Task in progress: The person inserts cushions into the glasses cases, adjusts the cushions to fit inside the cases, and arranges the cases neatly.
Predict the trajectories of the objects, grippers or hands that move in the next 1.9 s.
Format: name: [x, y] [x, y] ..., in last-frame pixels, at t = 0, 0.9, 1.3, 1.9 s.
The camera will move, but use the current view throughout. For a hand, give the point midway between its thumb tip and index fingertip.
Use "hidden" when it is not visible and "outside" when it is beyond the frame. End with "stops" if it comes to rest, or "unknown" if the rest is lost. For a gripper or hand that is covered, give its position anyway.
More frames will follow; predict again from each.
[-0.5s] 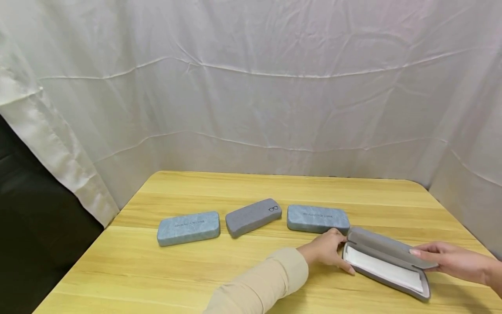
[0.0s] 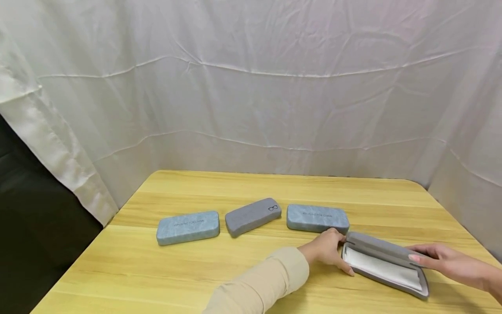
right hand: [412, 251] [406, 256] [402, 261] [400, 264]

